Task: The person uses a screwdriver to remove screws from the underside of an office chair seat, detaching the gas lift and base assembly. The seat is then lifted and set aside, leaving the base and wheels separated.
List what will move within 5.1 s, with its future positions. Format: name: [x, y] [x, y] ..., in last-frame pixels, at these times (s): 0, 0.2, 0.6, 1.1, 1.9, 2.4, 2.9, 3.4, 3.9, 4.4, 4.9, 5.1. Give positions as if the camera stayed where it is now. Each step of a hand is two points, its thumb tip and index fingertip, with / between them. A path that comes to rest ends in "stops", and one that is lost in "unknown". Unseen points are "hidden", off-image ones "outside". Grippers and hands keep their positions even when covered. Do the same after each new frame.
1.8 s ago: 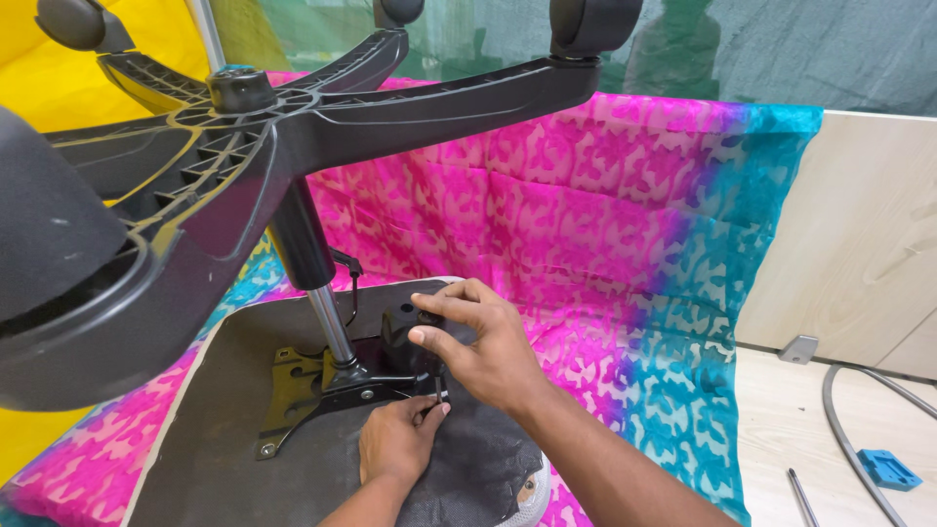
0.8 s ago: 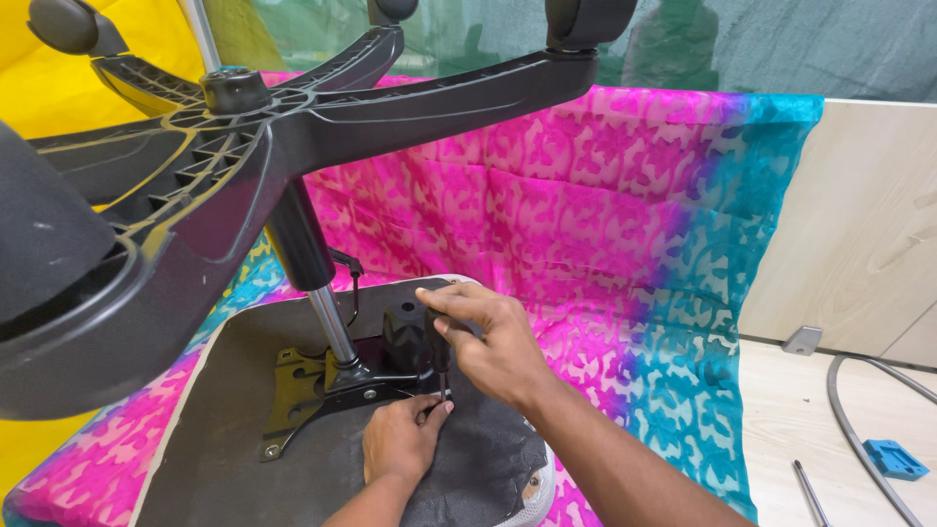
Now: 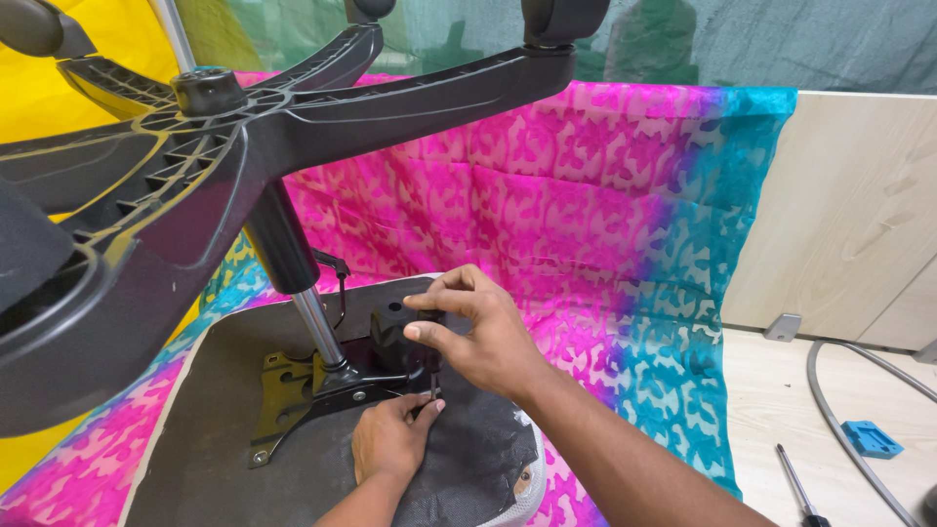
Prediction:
right hand: [417, 333]/[413, 304] [416, 323]/[403, 292] [403, 330]/[401, 295] [424, 318]/[402, 281] [397, 317]/[431, 308] [429, 344]/[435, 329] [447, 347]/[418, 331] [417, 349]/[426, 315] [439, 342]/[437, 321] [433, 341]/[438, 319] [460, 343]/[435, 333] [441, 339]/[439, 324]

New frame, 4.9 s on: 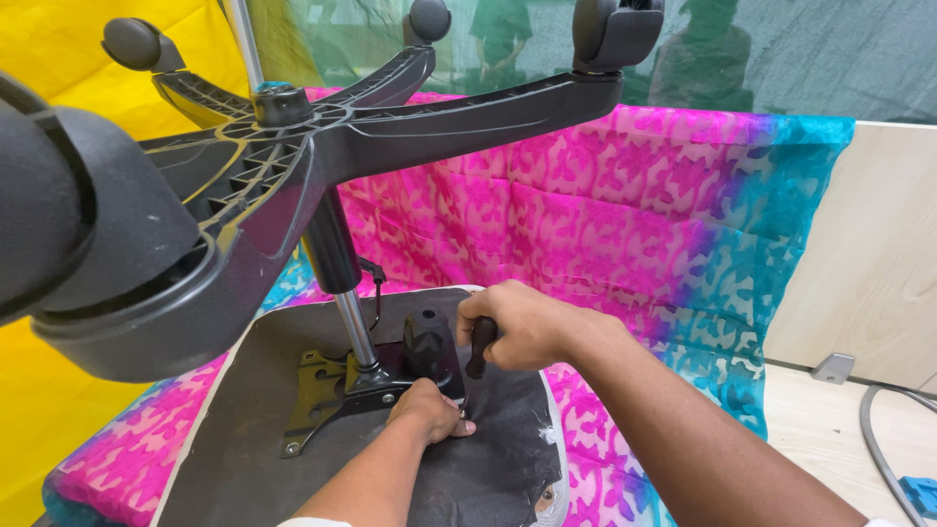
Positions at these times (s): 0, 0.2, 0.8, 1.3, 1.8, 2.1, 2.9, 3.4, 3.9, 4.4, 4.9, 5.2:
right hand: [497, 353]/[472, 342] [478, 348]/[476, 334] [497, 353]/[470, 340] [491, 350]/[468, 333] [500, 356]/[475, 336] [474, 353]/[477, 332] [486, 360]/[480, 340] [500, 356]/[473, 341] [482, 352]/[480, 333] [498, 353]/[467, 336] [483, 354]/[481, 330] [468, 336]/[480, 326]

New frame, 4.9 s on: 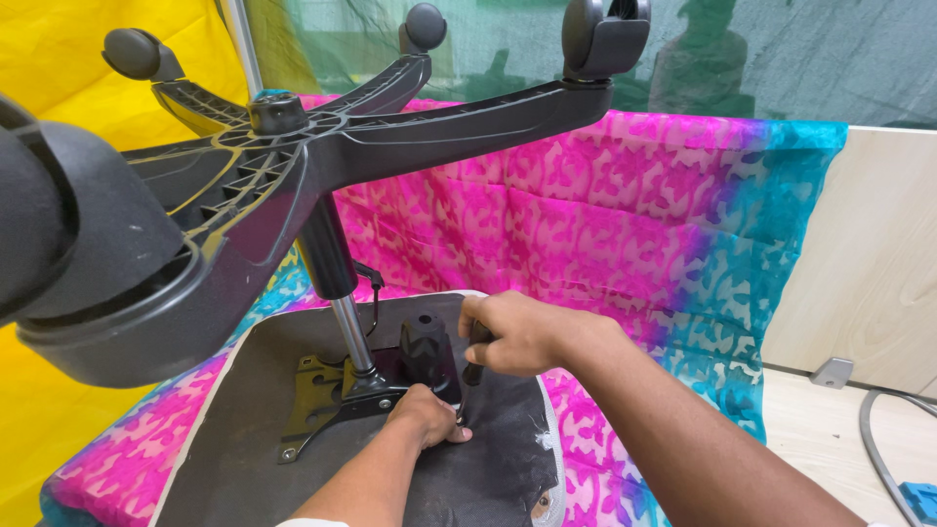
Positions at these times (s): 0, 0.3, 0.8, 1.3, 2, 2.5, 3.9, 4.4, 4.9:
right hand: [478, 357]/[476, 333] [463, 339]/[475, 330] [485, 358]/[473, 335] [467, 362]/[470, 339] [482, 365]/[463, 346] [475, 368]/[474, 352] [510, 367]/[479, 355] [474, 362]/[474, 331] [478, 372]/[479, 349]

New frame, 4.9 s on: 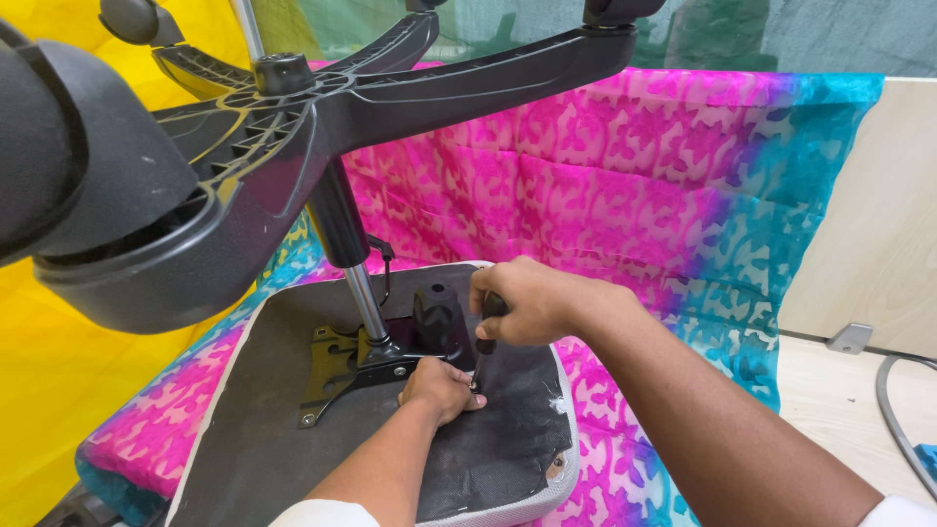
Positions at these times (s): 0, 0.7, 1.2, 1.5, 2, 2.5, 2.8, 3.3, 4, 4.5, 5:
right hand: [489, 334]/[489, 313] [500, 331]/[487, 315] [502, 331]/[481, 313] [506, 335]/[485, 322] [485, 341]/[486, 311] [494, 329]/[487, 308] [476, 324]/[484, 304] [494, 328]/[482, 312] [498, 334]/[487, 318] [489, 334]/[478, 307] [505, 322]/[501, 314]

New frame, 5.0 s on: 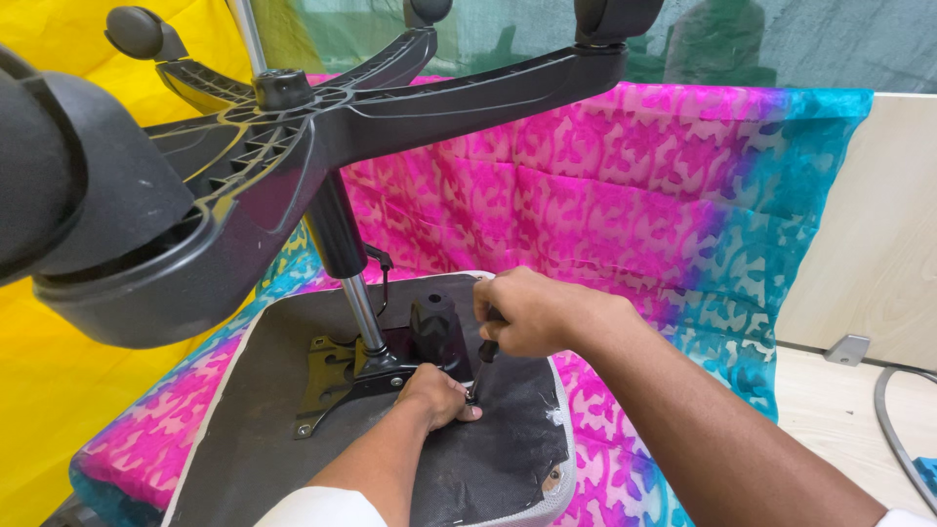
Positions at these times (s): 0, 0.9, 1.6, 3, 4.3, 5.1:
right hand: [503, 334]/[499, 326] [516, 339]/[481, 337] [530, 336]/[498, 331] [492, 334]/[487, 317] [495, 341]/[495, 323] [509, 349]/[488, 333]

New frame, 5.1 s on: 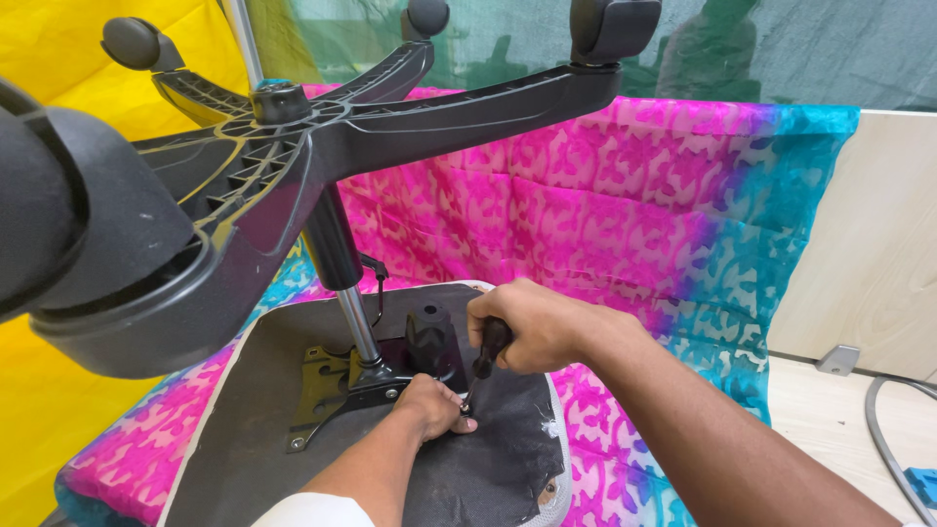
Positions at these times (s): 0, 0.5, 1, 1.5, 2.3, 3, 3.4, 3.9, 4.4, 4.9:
right hand: [505, 360]/[484, 344] [484, 361]/[485, 331] [504, 357]/[494, 349] [475, 358]/[472, 333] [471, 352]/[479, 330] [465, 356]/[473, 325] [474, 350]/[480, 329] [505, 359]/[486, 340] [474, 352]/[471, 320] [485, 353]/[485, 335]

